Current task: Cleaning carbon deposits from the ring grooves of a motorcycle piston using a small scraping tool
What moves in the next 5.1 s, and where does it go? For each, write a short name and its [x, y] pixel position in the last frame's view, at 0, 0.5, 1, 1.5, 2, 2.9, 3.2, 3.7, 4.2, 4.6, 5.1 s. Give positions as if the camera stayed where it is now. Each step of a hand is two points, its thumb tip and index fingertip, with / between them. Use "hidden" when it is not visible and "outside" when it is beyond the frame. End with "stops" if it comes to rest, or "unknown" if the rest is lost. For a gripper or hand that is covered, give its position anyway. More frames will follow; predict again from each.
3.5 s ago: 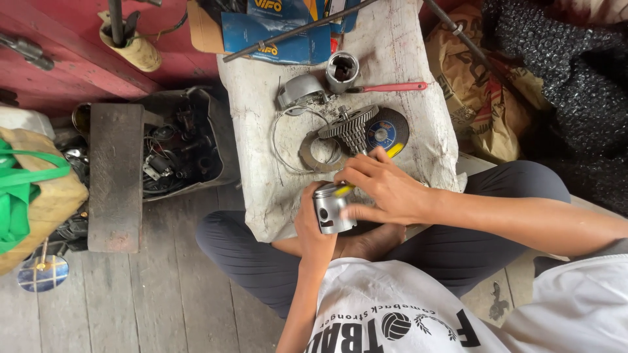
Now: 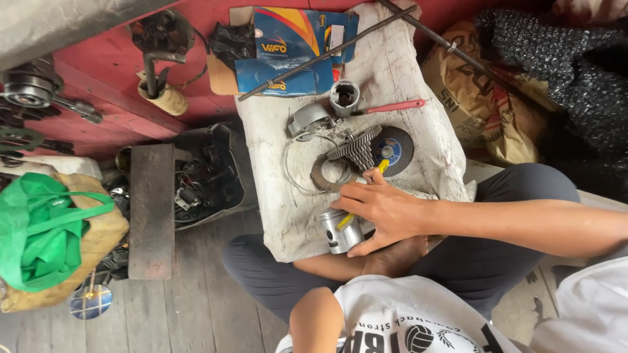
silver motorcycle piston: [341, 230] [339, 231] [337, 229] [342, 226] [343, 212] [345, 228] stops
yellow scraping knife: [363, 195] [361, 195] [359, 194] [362, 192] [369, 175] [367, 189] [374, 167] [369, 178] [372, 192] [368, 188] [364, 196]
right hand: [347, 257]/[340, 208] [344, 254]/[337, 208] [349, 252]/[331, 205] [344, 257]/[341, 207] [340, 222]/[347, 191] [341, 232]/[349, 224] [341, 197]/[358, 196] [339, 214]/[353, 209] [342, 229]/[359, 224] [339, 227]/[356, 223] [339, 235]/[354, 230]

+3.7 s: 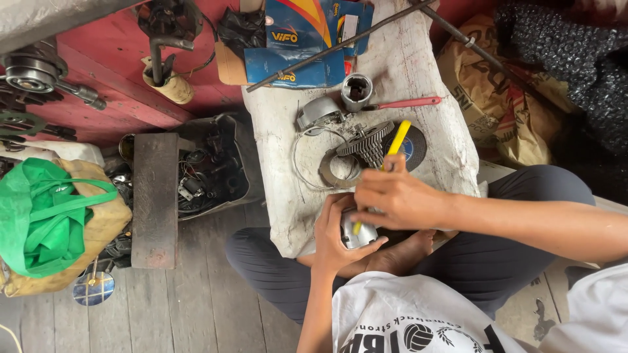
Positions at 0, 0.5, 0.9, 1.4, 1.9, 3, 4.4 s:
silver motorcycle piston: [359, 229] [360, 228] [359, 229] [358, 231] [357, 229] [357, 228] [330, 215]
yellow scraping knife: [383, 176] [385, 191] [382, 187] [378, 196] [379, 192] [378, 177] [374, 183]
right hand: [350, 214]/[365, 208] [353, 229]/[371, 224] [351, 227]/[369, 223] [351, 235]/[366, 230] [351, 230]/[360, 225] [346, 211]/[359, 197] [347, 220]/[340, 188]

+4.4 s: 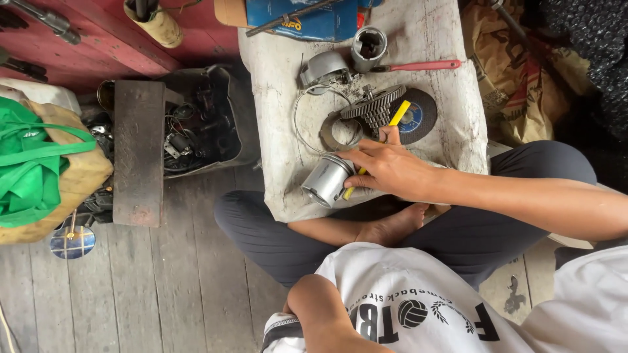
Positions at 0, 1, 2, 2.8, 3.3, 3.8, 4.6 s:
silver motorcycle piston: [328, 181] [320, 182] [342, 192] [366, 198] [369, 195] stops
yellow scraping knife: [377, 150] [367, 148] [381, 147] [403, 166] [405, 141] [410, 147] [407, 125]
right hand: [345, 187]/[341, 154] [337, 188]/[328, 153] [357, 189]/[342, 163] [373, 232]/[379, 207] [363, 205]/[379, 178] [368, 207]/[384, 183] [364, 188]/[386, 156]

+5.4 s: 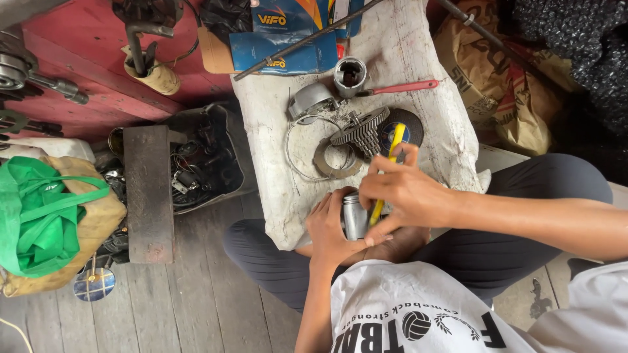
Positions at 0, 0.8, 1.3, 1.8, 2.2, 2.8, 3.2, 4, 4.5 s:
yellow scraping knife: [388, 174] [383, 164] [378, 172] [380, 167] [387, 152] [375, 167] [394, 143] [376, 174] [387, 151]
right hand: [364, 250]/[369, 208] [357, 237]/[363, 202] [360, 246]/[362, 209] [362, 243]/[366, 204] [355, 223]/[364, 187] [358, 243]/[363, 203] [357, 212]/[372, 178] [360, 249]/[365, 210] [353, 220]/[367, 186]

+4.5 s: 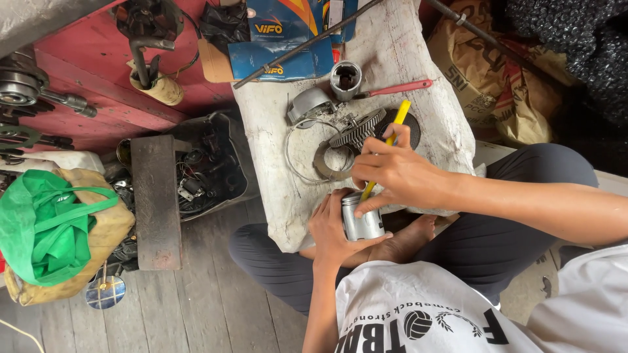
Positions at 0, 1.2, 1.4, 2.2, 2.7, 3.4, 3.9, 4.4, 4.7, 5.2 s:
yellow scraping knife: [385, 151] [375, 160] [375, 160] [375, 161] [376, 162] [387, 155] stops
right hand: [353, 218]/[366, 186] [357, 235]/[367, 196] [358, 236]/[368, 196] [360, 239]/[368, 199] [359, 237]/[368, 199] [360, 226]/[375, 190] stops

